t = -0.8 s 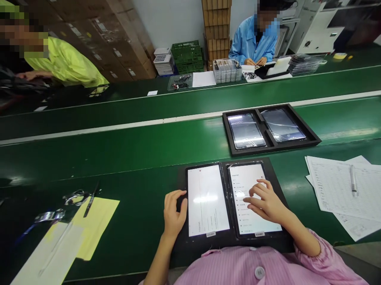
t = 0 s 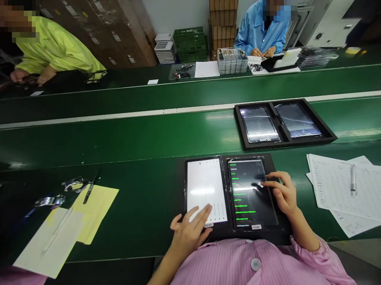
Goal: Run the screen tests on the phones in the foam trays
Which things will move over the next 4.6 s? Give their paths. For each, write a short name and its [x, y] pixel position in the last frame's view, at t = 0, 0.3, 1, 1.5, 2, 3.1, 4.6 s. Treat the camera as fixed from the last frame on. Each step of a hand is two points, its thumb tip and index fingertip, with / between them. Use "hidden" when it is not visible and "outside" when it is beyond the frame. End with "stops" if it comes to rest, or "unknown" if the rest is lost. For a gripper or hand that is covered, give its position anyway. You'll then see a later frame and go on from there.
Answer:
left hand: [209, 221]/[211, 209] [208, 234]/[207, 215] [193, 213]/[187, 192] [188, 219]/[194, 197] [191, 217]/[192, 190] [231, 186]/[229, 163] [217, 150]/[214, 159]
right hand: [275, 189]/[260, 185] [252, 215]/[241, 199] [258, 198]/[251, 186] [252, 199]/[247, 188] [251, 198]/[246, 185] [261, 158]/[252, 159] [266, 155]/[257, 158]

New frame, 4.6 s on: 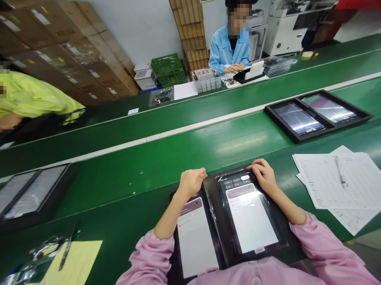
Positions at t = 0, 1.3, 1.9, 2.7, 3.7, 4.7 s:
left hand: [205, 171]/[205, 180] [200, 198]/[207, 173] [203, 201]/[209, 178] [208, 221]/[213, 185] [198, 209]/[213, 195] [172, 211]/[189, 185]
right hand: [253, 166]/[246, 169] [256, 180]/[246, 183] [262, 184]/[251, 180] [262, 202]/[255, 204] [259, 185]/[260, 183] [233, 219]/[225, 209]

